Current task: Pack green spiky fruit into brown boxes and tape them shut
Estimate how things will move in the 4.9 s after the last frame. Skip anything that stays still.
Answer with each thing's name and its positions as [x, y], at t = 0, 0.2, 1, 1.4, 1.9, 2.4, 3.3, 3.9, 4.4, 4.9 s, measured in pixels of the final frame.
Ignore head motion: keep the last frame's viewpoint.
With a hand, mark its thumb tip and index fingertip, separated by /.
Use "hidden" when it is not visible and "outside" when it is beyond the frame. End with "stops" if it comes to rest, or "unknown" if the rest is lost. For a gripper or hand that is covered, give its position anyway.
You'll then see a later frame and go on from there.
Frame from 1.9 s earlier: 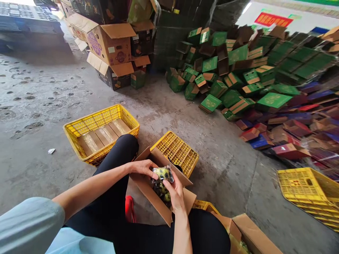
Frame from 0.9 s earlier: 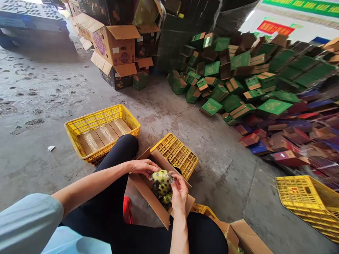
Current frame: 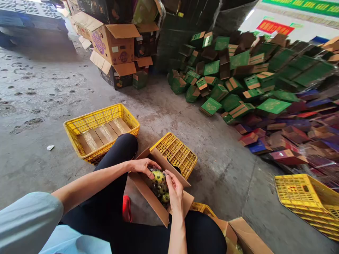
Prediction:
green spiky fruit in clear wrapper: hidden hidden [163, 184] [161, 181] [162, 183] [163, 172] [162, 171] [161, 170] [161, 167] [164, 170]
left hand: [153, 181]/[161, 171] [153, 177]/[159, 166] [151, 174]/[152, 174] [154, 179]/[157, 176] [156, 176]/[159, 173] [159, 167]/[161, 171] [157, 175]/[162, 166] [158, 162]/[161, 164] [157, 169]/[163, 154] [159, 168]/[164, 166]
right hand: [168, 175]/[166, 170] [171, 175]/[169, 171] [163, 185]/[166, 181] [162, 182]/[164, 179] [167, 179]/[166, 181] [173, 177]/[171, 174] [171, 176]/[171, 169] [171, 176]/[168, 174] [173, 175]/[174, 168] [171, 176]/[170, 175]

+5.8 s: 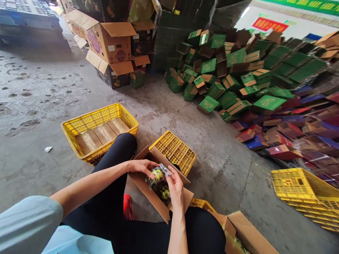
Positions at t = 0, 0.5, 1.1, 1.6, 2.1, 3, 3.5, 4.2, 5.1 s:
green spiky fruit in clear wrapper: hidden [164, 177] [163, 178] [164, 175] [161, 165] [162, 168] [158, 168] [160, 170] [164, 170]
left hand: [155, 177]/[163, 168] [147, 172]/[152, 166] [152, 170]/[154, 167] [156, 168]/[155, 168] [158, 161]/[159, 162] [156, 154]/[158, 168] [158, 161]/[159, 164] [157, 172]/[163, 159] [158, 165]/[162, 160]
right hand: [168, 173]/[168, 167] [170, 182]/[169, 176] [169, 180]/[168, 175] [171, 177]/[169, 175] [172, 174]/[172, 169] [170, 175]/[167, 174] [168, 175]/[166, 173] [169, 175]/[168, 171] [165, 175]/[168, 166]

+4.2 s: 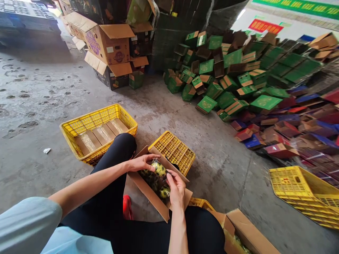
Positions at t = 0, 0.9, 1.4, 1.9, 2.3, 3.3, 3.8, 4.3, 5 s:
green spiky fruit in clear wrapper: [159, 169] [163, 169] [158, 170] [151, 166] [151, 174] hidden hidden hidden hidden
green spiky fruit in clear wrapper: [165, 192] [165, 192] [165, 192] [165, 190] [164, 192] [160, 170] stops
left hand: [156, 171]/[162, 158] [157, 164]/[161, 159] [156, 168]/[159, 167] [147, 171]/[155, 159] [146, 171]/[158, 166] [158, 167]/[159, 170] [158, 161]/[157, 165] [157, 162]/[155, 166] [157, 159]/[159, 165]
right hand: [168, 173]/[167, 170] [164, 174]/[166, 165] [160, 175]/[164, 164] [171, 184]/[168, 180] [168, 187]/[166, 180] [170, 173]/[168, 170] [165, 175]/[163, 169] [165, 173]/[162, 169] [168, 174]/[166, 169]

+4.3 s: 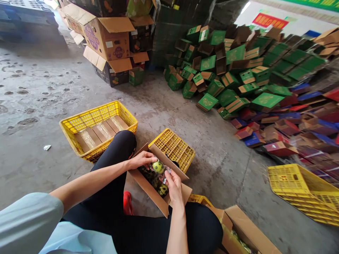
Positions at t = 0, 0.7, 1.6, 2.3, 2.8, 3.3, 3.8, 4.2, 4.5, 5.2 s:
green spiky fruit in clear wrapper: [158, 167] [160, 167] [162, 170] [158, 165] [158, 170] [160, 170] [153, 158] [151, 157] [148, 154] [148, 154]
green spiky fruit in clear wrapper: [163, 189] [163, 189] [163, 189] [163, 189] [163, 189] [163, 189] [164, 189] [163, 189] [165, 176] [158, 170]
left hand: [158, 160]/[155, 164] [157, 157]/[159, 162] [157, 168]/[160, 161] [157, 160]/[159, 155] [156, 164]/[159, 160] [158, 164]/[162, 161] [156, 160]/[157, 149] [152, 158]/[158, 152] [157, 164]/[160, 161] [157, 179]/[160, 167]
right hand: [166, 171]/[163, 166] [169, 171]/[166, 167] [170, 171]/[170, 168] [168, 173]/[165, 172] [159, 174]/[162, 164] [160, 173]/[161, 166] [166, 182]/[164, 177] [166, 181]/[163, 182] [174, 175]/[169, 174] [165, 171]/[165, 168]

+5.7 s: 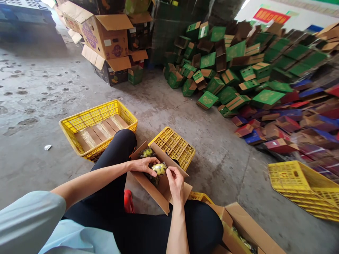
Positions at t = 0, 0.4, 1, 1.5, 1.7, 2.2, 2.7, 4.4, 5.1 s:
green spiky fruit in clear wrapper: [159, 169] [159, 170] [159, 170] [160, 171] [160, 171] [164, 167] [162, 167] [153, 161] hidden
left hand: [158, 177]/[161, 166] [157, 178]/[160, 168] [157, 175]/[162, 169] [158, 172]/[163, 168] [158, 172]/[163, 167] [157, 161]/[160, 157] [156, 160]/[156, 160] [156, 162]/[159, 156] [158, 170]/[163, 165]
right hand: [168, 168]/[166, 168] [168, 168]/[165, 168] [169, 168]/[166, 167] [170, 169]/[167, 167] [170, 169]/[167, 167] [174, 168]/[173, 169] [170, 168]/[168, 165] [154, 179]/[154, 170] [169, 173]/[169, 166]

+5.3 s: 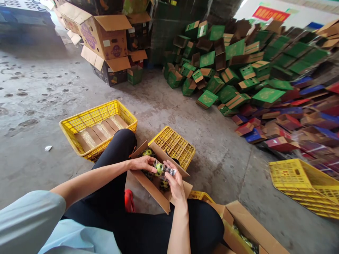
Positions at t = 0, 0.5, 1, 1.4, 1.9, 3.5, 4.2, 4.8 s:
green spiky fruit in clear wrapper: [159, 168] [158, 165] [160, 177] [161, 185] [160, 185] hidden hidden hidden
left hand: [157, 173]/[160, 169] [157, 170]/[160, 164] [157, 160]/[159, 155] [155, 155]/[157, 149] [156, 159]/[158, 155] [153, 153]/[155, 150] [148, 162]/[155, 157] [147, 163]/[154, 157]

